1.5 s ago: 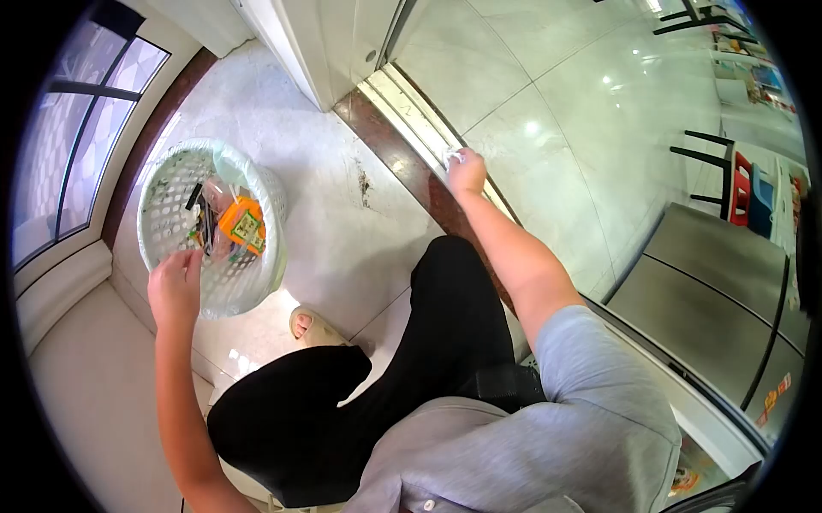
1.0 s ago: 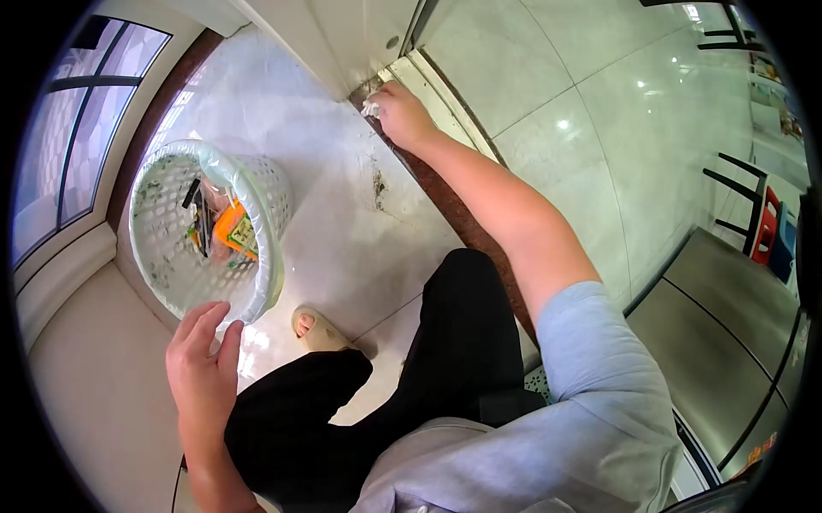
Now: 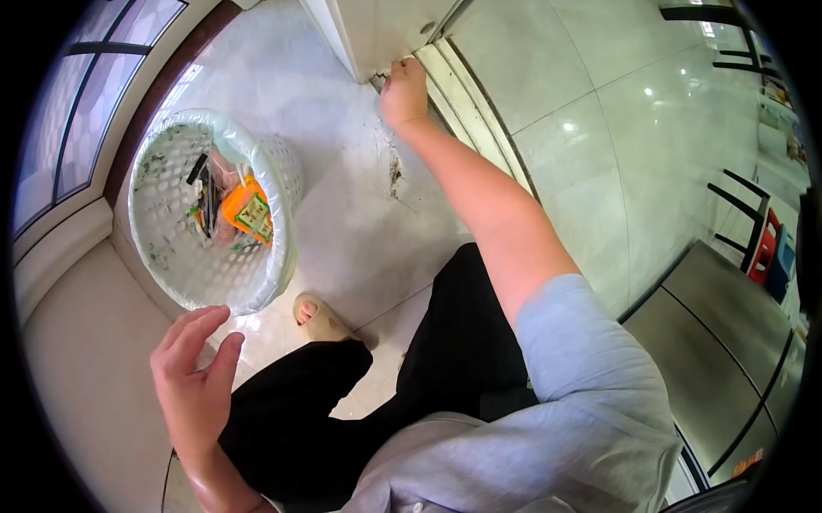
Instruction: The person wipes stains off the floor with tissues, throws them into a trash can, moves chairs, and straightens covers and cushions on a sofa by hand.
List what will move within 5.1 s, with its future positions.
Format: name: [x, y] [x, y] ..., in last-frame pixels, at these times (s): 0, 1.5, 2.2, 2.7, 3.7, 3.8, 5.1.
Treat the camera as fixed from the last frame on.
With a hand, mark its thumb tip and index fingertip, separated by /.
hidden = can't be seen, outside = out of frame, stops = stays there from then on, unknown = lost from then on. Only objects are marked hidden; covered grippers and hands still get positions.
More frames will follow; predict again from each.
crumpled white tissue: [403, 60] hidden [404, 123] [352, 104] [368, 162] [366, 180] [390, 258]
small white tissue wad: hidden hidden [191, 373] [202, 373] [216, 400] [216, 400] [218, 438]
left hand: [227, 343]/[219, 314] [244, 359]/[237, 340] [220, 363]/[206, 337] [226, 366]/[220, 338] [239, 391]/[228, 367] [237, 389]/[228, 366] [245, 427]/[224, 408]
right hand: [393, 76]/[392, 67] [522, 264]/[521, 267] [424, 123]/[428, 115] [382, 92]/[378, 89] [399, 138]/[390, 132] [395, 160]/[387, 153] [393, 205]/[391, 203]

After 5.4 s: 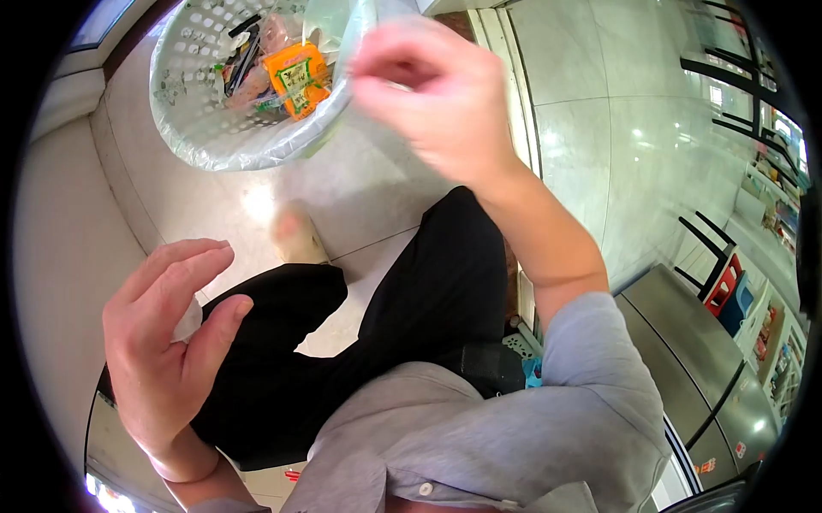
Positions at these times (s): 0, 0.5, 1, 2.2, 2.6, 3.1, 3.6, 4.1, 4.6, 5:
crumpled white tissue: [480, 121] [480, 121] hidden hidden hidden hidden [425, 154] [412, 149] [238, 51] [258, 61]
small white tissue wad: [187, 319] [186, 313] [189, 269] [208, 354] hidden hidden hidden hidden hidden hidden
left hand: [242, 304]/[220, 261] [236, 300]/[214, 257] [241, 262]/[225, 219] [259, 329]/[245, 292] [328, 359]/[316, 337] [353, 322]/[341, 302] [377, 328]/[374, 311] [396, 337]/[381, 322] [377, 329]/[357, 318] [364, 342]/[348, 331]
right hand: [362, 76]/[359, 64] [374, 7]/[371, 7] [471, 129]/[474, 119] [407, 139]/[407, 134] [439, 152]/[436, 142] [401, 146]/[407, 143] [424, 183]/[423, 174] [425, 152]/[425, 143] [271, 73]/[254, 57] [265, 70]/[260, 59]

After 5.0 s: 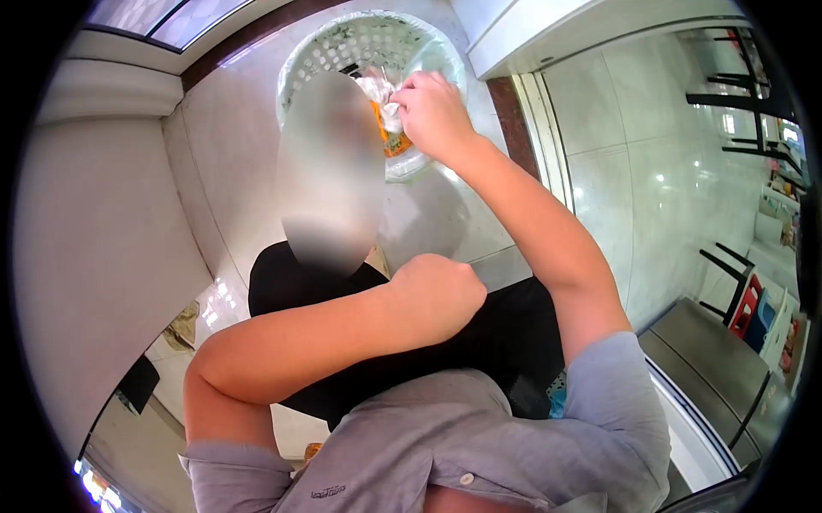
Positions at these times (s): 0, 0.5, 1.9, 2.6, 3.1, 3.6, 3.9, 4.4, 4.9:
crumpled white tissue: [383, 101] [420, 95] [504, 110] [425, 156] [364, 198] [482, 206] [496, 225] [457, 243] [462, 194]
left hand: [462, 317]/[449, 309] [471, 307]/[454, 297] [449, 341]/[446, 320] [435, 335]/[431, 308] [454, 338]/[448, 314] [453, 349]/[463, 319] [460, 344]/[469, 317] [460, 339]/[467, 315] [463, 322]/[459, 300]
right hand: [398, 109]/[392, 100] [449, 87]/[432, 76] [511, 119]/[508, 113] [436, 119]/[433, 118] [370, 205]/[371, 199] [491, 215]/[490, 207] [498, 232]/[501, 230] [467, 243]/[468, 243] [467, 197]/[472, 196]

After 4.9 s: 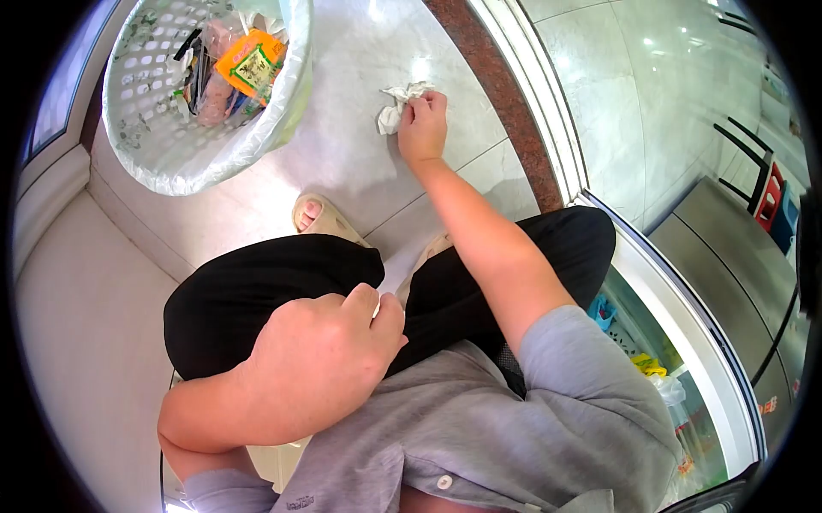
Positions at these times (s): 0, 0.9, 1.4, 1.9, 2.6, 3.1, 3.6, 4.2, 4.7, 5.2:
crumpled white tissue: [399, 105] [394, 96] [427, 68] [361, 131] [189, 57] [225, 68] [225, 68] hidden hidden hidden
left hand: [391, 344]/[375, 317] [409, 328]/[400, 304] [409, 328]/[393, 311] [402, 316]/[385, 300] [380, 297]/[356, 281] outside outside unknown
right hand: [405, 108]/[411, 104] [401, 104]/[408, 92] [436, 71]/[436, 68] [373, 139]/[373, 136] [188, 50]/[177, 17] [564, 449]/[566, 430] outside/[640, 512] unknown

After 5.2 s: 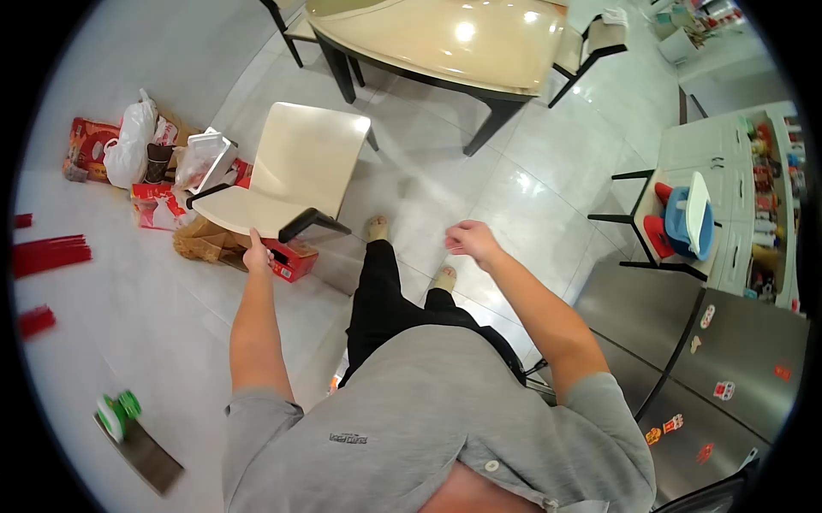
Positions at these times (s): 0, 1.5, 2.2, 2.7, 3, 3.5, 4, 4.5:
cream dining chair with black frame: [289, 173] [363, 130] [391, 138] stops
dining chair with blue baby booster seat: [676, 221] [676, 221] [676, 221] [676, 221] [678, 220] [666, 233] [672, 218] [636, 153]
left hand: [252, 228]/[266, 247] [350, 130]/[350, 134] [493, 208]/[484, 212] [609, 160]/[604, 163] [654, 182]/[649, 183] [647, 200]/[642, 198] [638, 192]/[634, 194] [599, 133]/[590, 137]
right hand: [449, 230]/[448, 234] [413, 143]/[415, 156] [675, 269]/[670, 272] [715, 253]/[711, 256] [717, 256]/[717, 265] [710, 244]/[709, 250] [712, 234]/[710, 241] [691, 168]/[689, 174]

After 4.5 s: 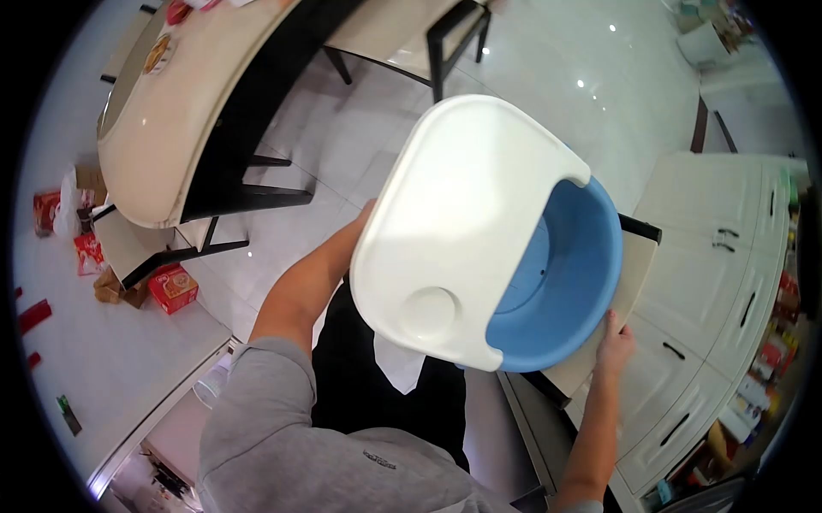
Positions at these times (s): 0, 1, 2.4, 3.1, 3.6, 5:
pale green trash basket with liner: hidden [206, 391] [206, 391] [206, 391] [205, 387] [378, 455]
crumpled white tissue: hidden hidden hidden [202, 413] [214, 393] [356, 442]
small white tissue wad: hidden [267, 232] hidden hidden [261, 510] hidden
dining chair with blue baby booster seat: [495, 244] [389, 155] [322, 158] stops
left hand: [404, 205]/[398, 208] [244, 199]/[267, 198] outside [267, 511]/[267, 511] [271, 512]/[267, 512] [289, 410]/[285, 394]
right hand: [614, 311]/[610, 315] [479, 208]/[495, 229] [189, 436]/[191, 428] [198, 404]/[200, 400] [211, 381]/[214, 377] [360, 468]/[367, 462]

